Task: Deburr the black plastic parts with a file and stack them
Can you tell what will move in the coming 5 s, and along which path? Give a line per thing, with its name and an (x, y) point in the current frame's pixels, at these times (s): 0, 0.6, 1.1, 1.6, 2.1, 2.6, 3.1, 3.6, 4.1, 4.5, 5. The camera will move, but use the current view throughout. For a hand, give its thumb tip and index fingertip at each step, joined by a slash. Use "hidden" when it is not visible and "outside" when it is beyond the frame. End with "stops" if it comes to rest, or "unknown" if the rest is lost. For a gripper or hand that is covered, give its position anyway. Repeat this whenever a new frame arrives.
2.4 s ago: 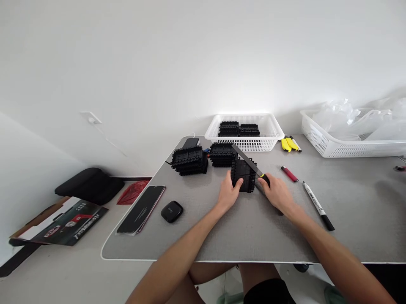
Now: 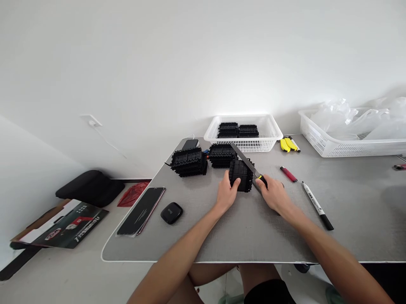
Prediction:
black plastic plate: (241, 176) (239, 174) (239, 174) (239, 174) (236, 169) (245, 173) (249, 180) (246, 178) (241, 174) (242, 176) (244, 177)
flat metal file with black and yellow handle: (252, 166) (256, 167) (251, 170) (252, 170) (259, 163) (268, 161) (267, 157) (262, 163) (255, 172) stops
left hand: (239, 177)/(236, 175) (238, 177)/(234, 174) (237, 177)/(234, 174) (237, 177)/(234, 174) (238, 175)/(233, 173) (247, 184)/(244, 174) (249, 192)/(240, 172) (249, 189)/(242, 179) stops
right hand: (258, 180)/(261, 187) (260, 179)/(262, 187) (257, 180)/(261, 190) (257, 181)/(260, 190) (259, 175)/(263, 185) (263, 172)/(265, 177) (265, 173)/(265, 175) (268, 171)/(267, 181) (263, 178)/(267, 186) stops

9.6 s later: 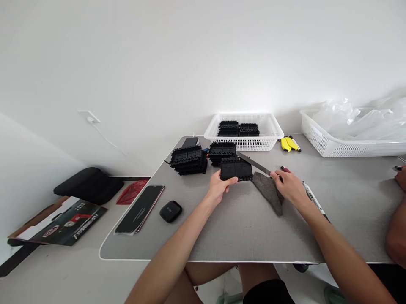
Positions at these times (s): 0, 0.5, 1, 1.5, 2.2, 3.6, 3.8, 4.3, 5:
flat metal file with black and yellow handle: (264, 170) (263, 169) (259, 170) (262, 170) (260, 170) (256, 167) (248, 172) (246, 174) (248, 170)
left hand: (240, 179)/(232, 173) (241, 179)/(233, 174) (241, 179)/(233, 173) (240, 178)/(232, 172) (240, 178)/(232, 172) (236, 174)/(233, 171) stops
right hand: (271, 175)/(274, 183) (271, 174)/(274, 180) (270, 174)/(273, 183) (271, 173)/(275, 184) (269, 173)/(276, 185) (261, 175)/(259, 184) (255, 181)/(255, 192) (253, 182)/(257, 193) (257, 181)/(261, 191)

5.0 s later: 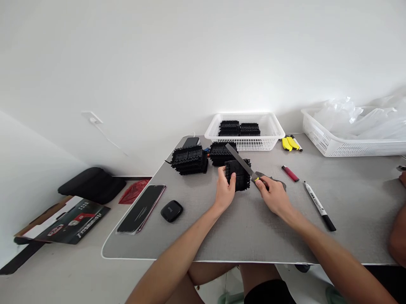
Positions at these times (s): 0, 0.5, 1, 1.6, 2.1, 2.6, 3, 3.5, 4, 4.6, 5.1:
black plastic plate: (238, 175) (236, 174) (234, 172) (235, 172) (238, 187) (240, 188) (255, 169) (253, 172) (242, 166) (235, 161) (239, 163)
flat metal file with black and yellow handle: (249, 170) (250, 169) (257, 167) (255, 170) (259, 168) (261, 169) (287, 160) (285, 158) (252, 173) (253, 177) (255, 177)
left hand: (234, 172)/(230, 169) (233, 172)/(229, 169) (232, 171)/(227, 168) (232, 171)/(227, 168) (236, 181)/(232, 180) (237, 173)/(236, 172) (239, 171)/(245, 172) (246, 178)/(245, 170) (237, 172)/(234, 163) (231, 168)/(227, 159) (233, 170)/(230, 161)
right hand: (258, 181)/(262, 191) (259, 180)/(263, 190) (263, 177)/(264, 187) (261, 178)/(264, 189) (259, 175)/(260, 184) (257, 190)/(262, 184) (270, 173)/(278, 171) (266, 174)/(276, 172) (260, 180)/(263, 190) (263, 182)/(271, 192) (264, 181)/(272, 190)

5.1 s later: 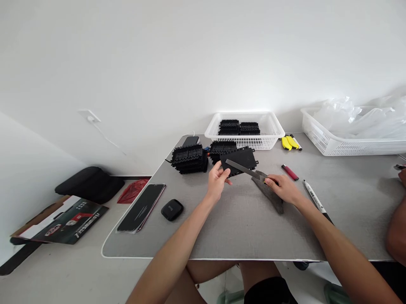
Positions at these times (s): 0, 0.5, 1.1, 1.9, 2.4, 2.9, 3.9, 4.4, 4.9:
black plastic plate: (239, 162) (245, 165) (244, 166) (239, 164) (239, 163) (237, 165) (233, 170) stops
flat metal file with black and yellow handle: (255, 176) (251, 175) (251, 175) (257, 167) (259, 168) (257, 172) (255, 179) stops
left hand: (233, 169)/(230, 160) (239, 173)/(236, 162) (239, 173)/(236, 163) (234, 170)/(231, 163) (234, 170)/(230, 164) (226, 165)/(226, 166) (226, 168)/(223, 167) stops

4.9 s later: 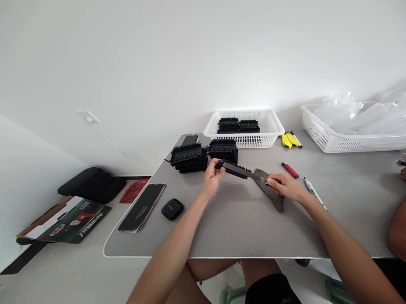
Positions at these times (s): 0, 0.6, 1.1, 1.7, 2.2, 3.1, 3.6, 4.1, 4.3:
black plastic plate: (233, 170) (229, 167) (244, 175) (246, 178) (232, 173) (230, 173) (230, 172) stops
flat metal file with black and yellow handle: (256, 177) (261, 172) (263, 163) (265, 167) (256, 172) (253, 179) stops
left hand: (226, 167)/(222, 168) (220, 163)/(219, 164) (234, 168)/(231, 165) (236, 172)/(236, 171) (224, 166)/(221, 168) (223, 168)/(220, 168) stops
right hand: (266, 180)/(277, 190) (270, 176)/(279, 187) (260, 176)/(265, 181) (260, 179)/(264, 179) (265, 177)/(273, 188) (262, 181)/(273, 193) (264, 181)/(274, 191) stops

